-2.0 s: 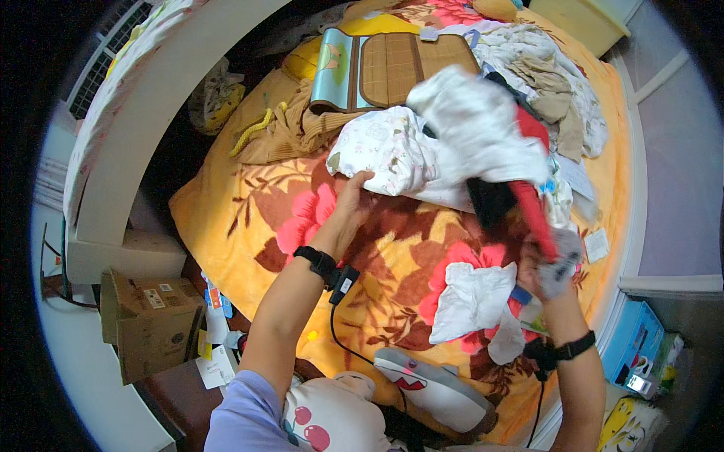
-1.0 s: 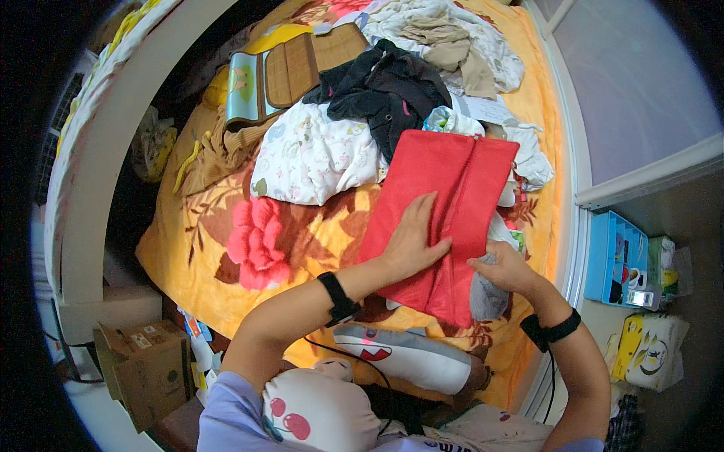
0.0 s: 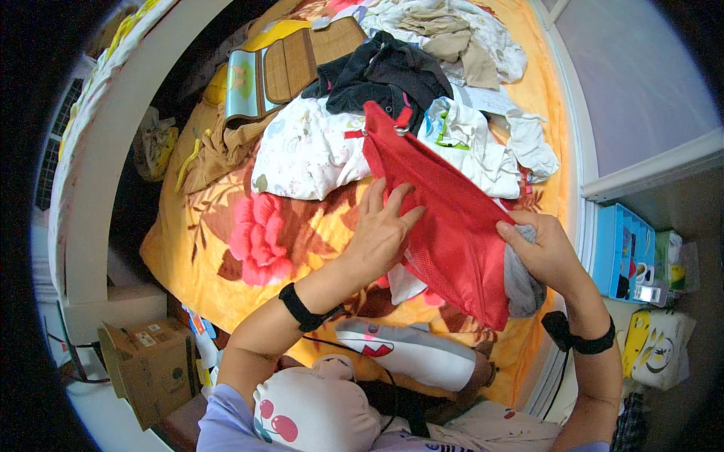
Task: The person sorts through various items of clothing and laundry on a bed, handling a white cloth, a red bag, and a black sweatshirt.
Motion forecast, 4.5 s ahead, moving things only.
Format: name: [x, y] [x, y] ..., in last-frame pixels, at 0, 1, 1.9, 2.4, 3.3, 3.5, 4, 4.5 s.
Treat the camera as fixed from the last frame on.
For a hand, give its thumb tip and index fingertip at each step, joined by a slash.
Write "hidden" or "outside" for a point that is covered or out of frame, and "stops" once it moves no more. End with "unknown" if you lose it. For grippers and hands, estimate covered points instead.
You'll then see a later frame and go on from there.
red fabric bag: [441, 220] [388, 224] [361, 234] [414, 232] [416, 237] [417, 239] [407, 253] [394, 297]
gray sock: [523, 277] [465, 225] [507, 241] [501, 281] [549, 233] [525, 193] [506, 265] [529, 270]
left hand: [396, 228]/[419, 202] [367, 176]/[381, 179] [380, 193]/[385, 194] [379, 179]/[405, 163] [399, 181]/[401, 172] [404, 186]/[411, 178] [378, 321]/[400, 304] [359, 372]/[377, 356]
right hand: [502, 235]/[501, 229] [431, 186]/[434, 173] [481, 217]/[475, 197] [494, 243]/[491, 236] [546, 211]/[534, 195] [515, 165]/[509, 157] [475, 240]/[474, 223] [468, 271]/[480, 269]

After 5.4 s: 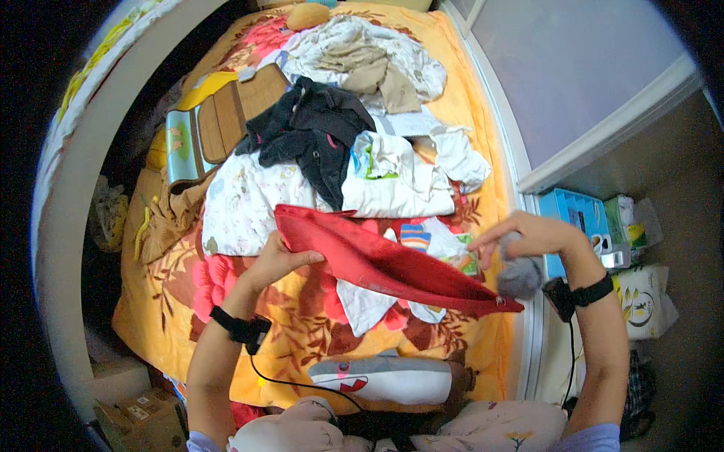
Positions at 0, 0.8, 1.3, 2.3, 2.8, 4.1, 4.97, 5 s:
red fabric bag: [390, 262] [419, 156] [418, 44] stops
black hoodie with pink lettering: [311, 130] [311, 130] [311, 130] [326, 254] [302, 270] [327, 192] [328, 229] [334, 230]
gray sock: [518, 275] [450, 168] [422, 132] [391, 342] [433, 183] hidden hidden hidden
left hand: [319, 255]/[318, 236] [288, 170]/[296, 162] [297, 200]/[297, 194] [275, 261]/[280, 249] [231, 252]/[230, 243] [204, 238]/[189, 223] [338, 335]/[348, 328] [340, 339]/[349, 333]
right hand: [501, 261]/[472, 248] [517, 149]/[508, 146] [409, 106]/[417, 92] [367, 331]/[348, 313] [406, 198]/[409, 175] [449, 243]/[447, 238] [451, 303]/[425, 274] [455, 313]/[430, 292]

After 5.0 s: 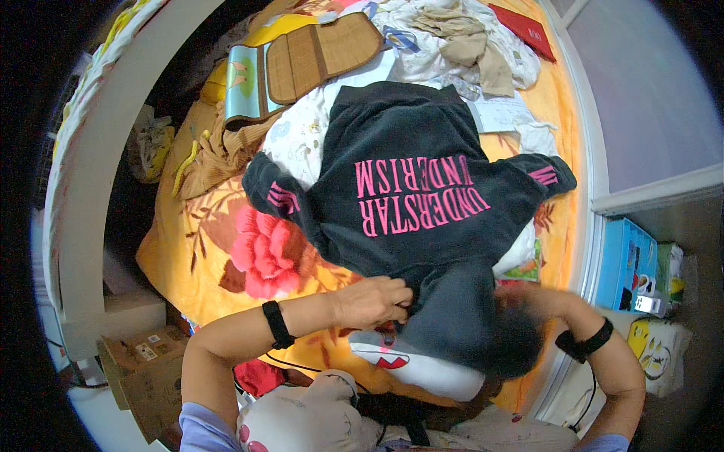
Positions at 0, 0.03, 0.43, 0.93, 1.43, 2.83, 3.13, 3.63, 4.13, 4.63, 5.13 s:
black hoodie with pink lettering: [413, 203] [418, 205] [422, 208] [427, 207] [421, 208] [435, 230] [432, 222] [434, 219] [420, 176] [411, 177] [415, 190]
left hand: [395, 319]/[409, 314] [395, 322]/[407, 318] [335, 246]/[328, 235] [290, 183]/[268, 176] [228, 210]/[237, 197] [422, 161]/[410, 111] [402, 262]/[421, 214] [389, 281]/[406, 245] [365, 255]/[371, 233] [364, 263]/[384, 235] [350, 279]/[358, 264]
right hand: [515, 313]/[497, 275] [515, 323]/[496, 295] [539, 233]/[536, 229] [567, 179]/[563, 180] [567, 195]/[564, 192] [513, 220]/[506, 210] [520, 265]/[512, 251] [469, 360]/[447, 350] [456, 185]/[468, 146] [457, 248]/[459, 197] [483, 294]/[477, 255]

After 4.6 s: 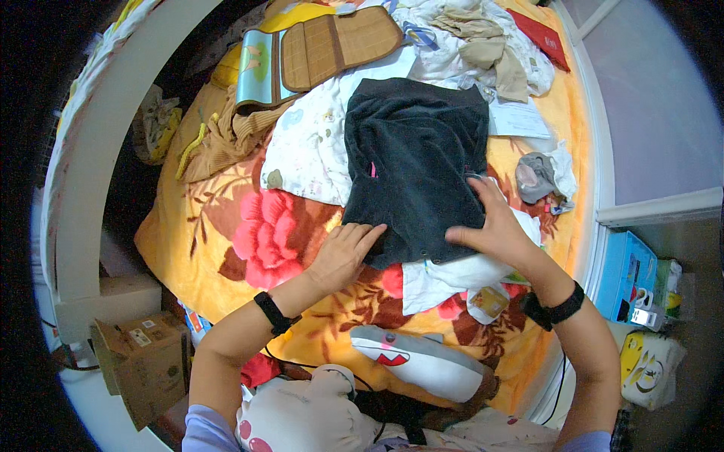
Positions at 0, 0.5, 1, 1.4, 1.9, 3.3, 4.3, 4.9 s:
black hoodie with pink lettering: [416, 172] [420, 185] [394, 210] [398, 182] [396, 181] [55, 213] hidden hidden
left hand: [365, 257]/[387, 229] [349, 273]/[358, 258] [324, 271]/[335, 256] [313, 153]/[309, 130] [344, 171]/[348, 183] [127, 178]/[166, 142] unknown
right hand: [459, 246]/[464, 195] [484, 293]/[480, 254] [485, 286]/[464, 259] [457, 168]/[459, 146] [457, 173]/[469, 161] [134, 192]/[71, 154] [358, 211]/[348, 189] [325, 344]/[316, 328]

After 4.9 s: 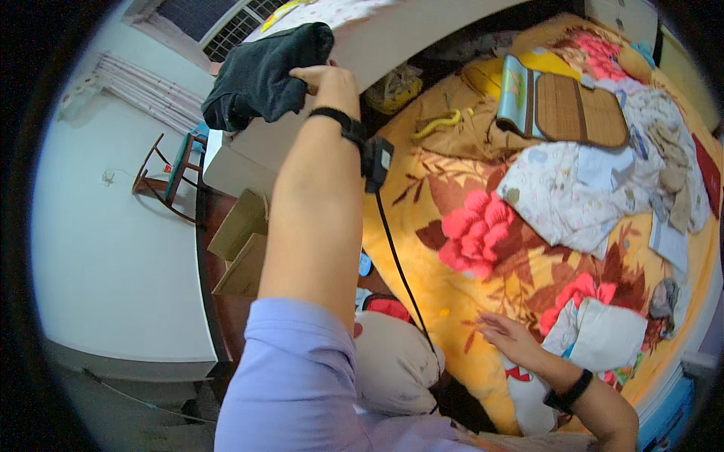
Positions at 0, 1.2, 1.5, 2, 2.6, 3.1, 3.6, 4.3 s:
brown smock with yellow trim: [469, 136] [469, 136] [469, 136] [469, 136] [469, 136] [469, 136] [469, 136] [490, 144]
left hand: [286, 78]/[303, 79] [276, 66]/[286, 88] [384, 48]/[394, 49] outside [547, 77]/[555, 86] [611, 196]/[615, 205] [586, 229]/[583, 234] [490, 159]/[483, 144]
right hand: [487, 335]/[483, 321] [437, 393]/[439, 387] [449, 415]/[451, 414] [402, 439]/[418, 429] [567, 292]/[566, 283] [530, 300]/[527, 276] [526, 287]/[517, 283] [574, 341]/[594, 314]

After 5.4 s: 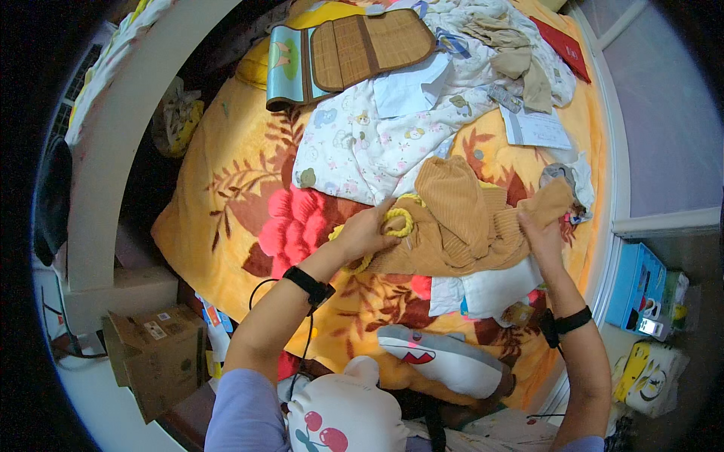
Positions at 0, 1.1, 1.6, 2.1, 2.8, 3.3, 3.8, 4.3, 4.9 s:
brown smock with yellow trim: [452, 226] [413, 208] [404, 187] [397, 30] [412, 157] [411, 136] [342, 194] [187, 359] hidden
white garment with blue-green print: [500, 289] [500, 289] [500, 289] [500, 289] [500, 289] [500, 289] [500, 289] [500, 289] [494, 266]
left hand: [396, 240]/[389, 194] [453, 232]/[440, 185] [314, 86]/[338, 84] [146, 64]/[168, 45] [359, 237]/[362, 220] [349, 202]/[352, 197] [267, 199]/[261, 169] [136, 403]/[131, 386] [379, 274]/[378, 250]
right hand: [520, 217]/[531, 202] [505, 194]/[507, 192] [547, 136]/[542, 135] [658, 100]/[652, 89] [476, 243]/[469, 222] [485, 193]/[488, 182] [403, 287]/[385, 273] [465, 213]/[453, 204] [523, 256]/[529, 217]

